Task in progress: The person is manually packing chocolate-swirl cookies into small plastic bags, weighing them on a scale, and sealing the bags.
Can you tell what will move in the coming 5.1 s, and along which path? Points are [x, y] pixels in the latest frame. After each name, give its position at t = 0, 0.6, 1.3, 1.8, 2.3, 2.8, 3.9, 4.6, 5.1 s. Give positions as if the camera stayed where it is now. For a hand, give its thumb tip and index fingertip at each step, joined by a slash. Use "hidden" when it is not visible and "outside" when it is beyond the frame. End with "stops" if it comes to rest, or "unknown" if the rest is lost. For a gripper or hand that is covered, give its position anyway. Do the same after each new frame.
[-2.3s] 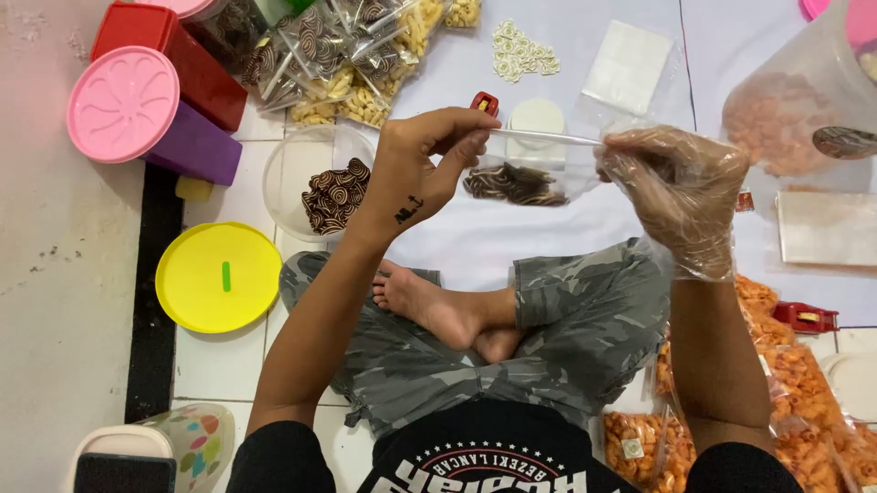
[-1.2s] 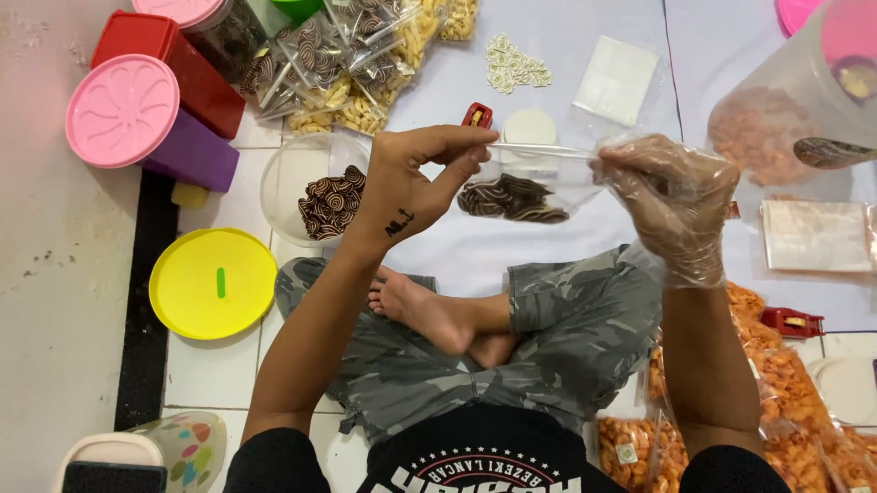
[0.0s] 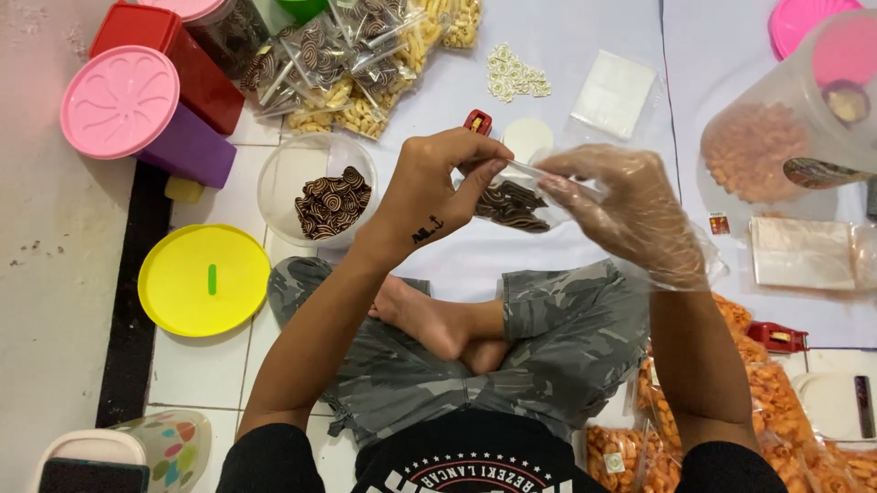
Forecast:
clear bag of swirl cookies: [517, 196] [509, 204] [522, 192] [524, 189] [515, 183] [523, 192] [571, 178] [541, 193] [536, 191]
red tape dispenser: [477, 123] [477, 123] [477, 123] [477, 123] [477, 123] [477, 123] [477, 123] [475, 141] [473, 139]
left hand: [499, 158]/[509, 159] [479, 164]/[484, 164] [474, 166]/[489, 141] [482, 173]/[492, 147] [484, 152]/[486, 142] [509, 145]/[514, 151] [465, 129]/[463, 128] [468, 153]/[465, 161] [461, 154]/[461, 161]
right hand: [545, 178]/[539, 170] [575, 188]/[576, 187] [603, 180]/[614, 158] [602, 197]/[609, 168] [585, 181]/[594, 170] [542, 174]/[539, 177] [593, 179]/[591, 179] [564, 191]/[558, 193] [557, 191]/[552, 197]

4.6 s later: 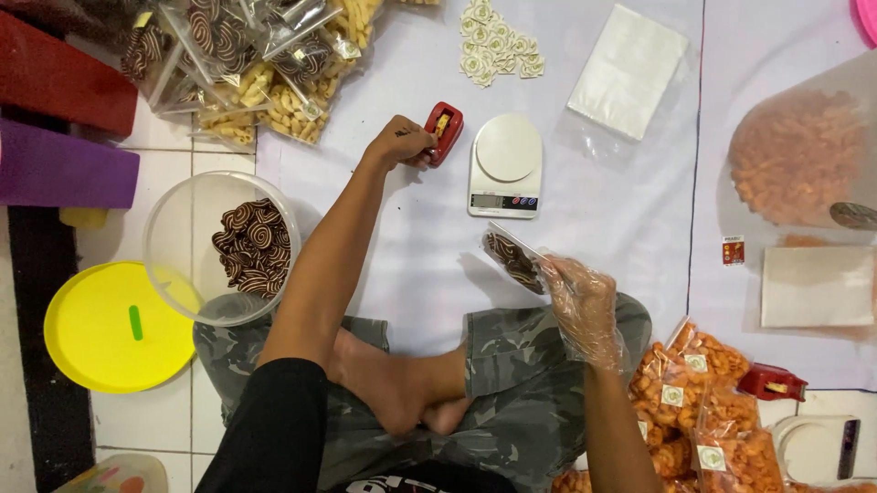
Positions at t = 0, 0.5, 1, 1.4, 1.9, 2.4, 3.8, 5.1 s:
clear bag of swirl cookies: [515, 259] [508, 261] [496, 264] [492, 256] [507, 246] [515, 345] [532, 465] [514, 490]
red tape dispenser: [441, 133] [438, 134] [428, 142] [430, 139] [441, 167] stops
left hand: [435, 140]/[431, 147] [424, 147]/[424, 156] [417, 168]/[419, 174] [417, 170]/[420, 177] [438, 219]/[450, 202] [502, 332]/[498, 270] [529, 432]/[520, 468] [483, 471]/[491, 484]
right hand: [544, 262]/[537, 260] [535, 268]/[528, 269] [523, 265]/[516, 268] [522, 259]/[516, 260] [539, 254]/[532, 253] [544, 337]/[530, 321] [556, 485]/[541, 440] outside/[548, 491]

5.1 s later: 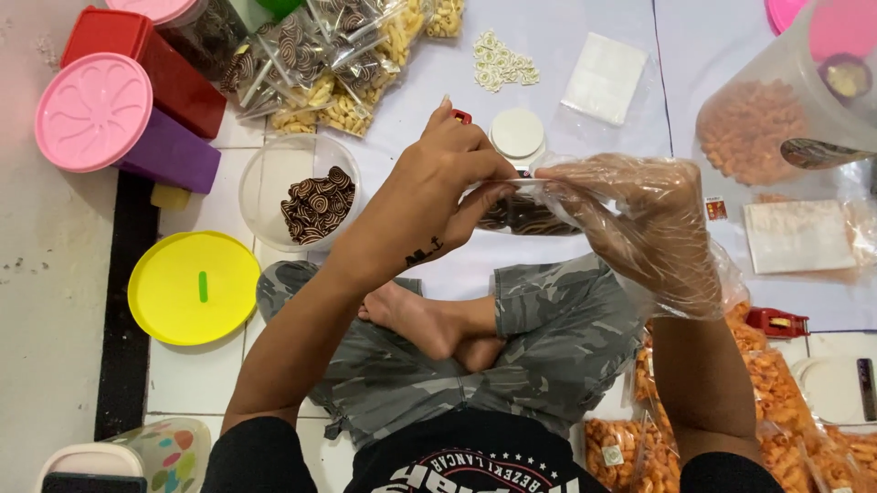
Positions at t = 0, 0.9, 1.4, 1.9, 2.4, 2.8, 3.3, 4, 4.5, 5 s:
clear bag of swirl cookies: [523, 208] [293, 82] [240, 99] [248, 106] stops
small clear plastic bag: hidden hidden hidden hidden hidden [599, 93] [519, 189] [465, 213] [426, 246] [413, 243]
left hand: [502, 192]/[508, 192] [271, 81]/[279, 90] [288, 75]/[282, 70] [334, 98]/[340, 75] [418, 250]/[419, 234] [428, 240]/[430, 228] [492, 197]/[496, 198] [413, 235]/[419, 224] [409, 242]/[392, 256] [445, 257]/[424, 245]
right hand: [549, 199]/[542, 173] [568, 204]/[581, 163] [547, 229]/[560, 198] [582, 152]/[600, 138] [580, 135]/[611, 127] [598, 103]/[594, 113] [571, 193]/[540, 196] [525, 224]/[522, 226] [470, 225]/[479, 222] [412, 241]/[419, 234]

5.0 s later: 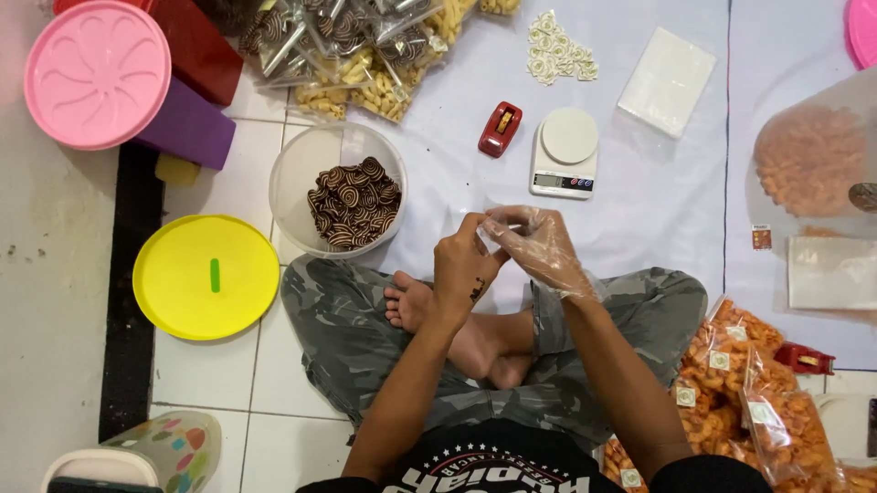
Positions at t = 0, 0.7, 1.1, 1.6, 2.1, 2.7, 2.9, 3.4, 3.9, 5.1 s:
small clear plastic bag: [480, 226] [492, 211] [488, 202] [479, 198] [480, 194] [554, 182] [551, 193] [550, 213] [559, 215] [534, 199]
small paper label: hidden hidden hidden hidden [580, 30] [563, 190] [558, 202] [563, 221] [564, 221] hidden
left hand: [513, 245]/[489, 228] [494, 223]/[490, 208] [518, 221]/[515, 206] [519, 214]/[521, 204] [519, 209]/[519, 196] [541, 198]/[546, 164] [545, 212]/[545, 171] [543, 230]/[536, 177] [553, 235]/[551, 188] [525, 225]/[521, 203]
right hand: [485, 226]/[487, 217] [516, 206]/[517, 179] [587, 78]/[587, 72] [563, 52]/[577, 46] [584, 30]/[587, 27] [564, 188]/[568, 184] [555, 198]/[561, 196] [556, 226]/[573, 225] [564, 219]/[567, 216] [552, 223]/[543, 198]

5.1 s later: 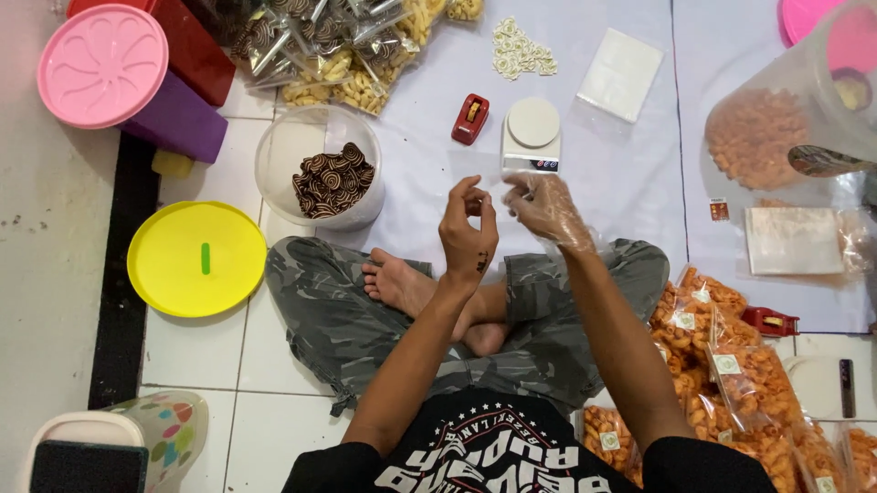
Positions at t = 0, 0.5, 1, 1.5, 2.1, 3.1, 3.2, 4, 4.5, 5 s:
small clear plastic bag: [493, 175] [472, 160] [326, 157] [244, 162] [247, 180] [255, 182] [279, 193] [267, 178] [268, 176] [283, 185]
left hand: [485, 196]/[478, 174] [445, 168]/[419, 133] [283, 143]/[274, 118] [227, 159]/[213, 129] [240, 184]/[237, 183] [246, 185]/[260, 186] [275, 185]/[287, 184] [255, 170]/[272, 174] [257, 171]/[272, 175] [274, 183]/[286, 181]
right hand: [513, 199]/[505, 179] [506, 167]/[478, 123] [374, 158]/[323, 117] [353, 191]/[337, 172] [344, 223]/[338, 186] [348, 237]/[360, 213] [348, 239]/[358, 208] [326, 246]/[358, 204] [343, 232]/[347, 221] [341, 243]/[325, 205]

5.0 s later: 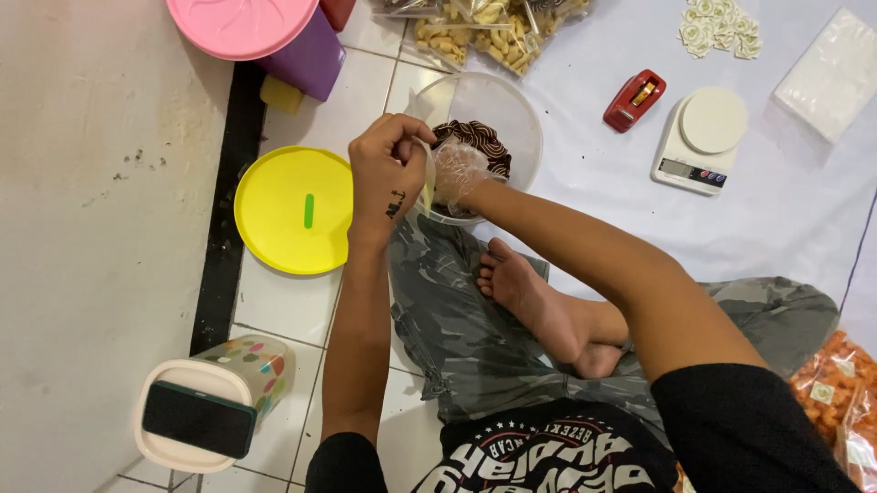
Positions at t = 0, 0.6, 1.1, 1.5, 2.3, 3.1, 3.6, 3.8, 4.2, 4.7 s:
small clear plastic bag: [428, 148] [385, 148] [445, 148] [455, 156] [467, 142] [474, 127] [468, 129] [464, 131] [451, 131] [445, 138]
handful of swirl cookies: hidden hidden hidden [478, 136] [498, 143] [493, 143] [495, 160] [489, 157] [467, 143] [455, 158]
left hand: [415, 142]/[434, 145] [375, 160]/[388, 137] [434, 167]/[430, 102] [447, 154]/[437, 98] [483, 154]/[475, 102] [461, 139]/[478, 106] [460, 131]/[457, 115] [452, 131]/[453, 125] [431, 132]/[436, 142] [421, 123]/[421, 144]
right hand: [437, 199]/[427, 151] [434, 212]/[422, 152] [440, 170]/[447, 166] [478, 149]/[473, 129] [515, 153]/[514, 129] [490, 152]/[496, 126] [485, 149]/[486, 144] [476, 142]/[476, 139] [463, 130]/[451, 113] [446, 159]/[434, 139]

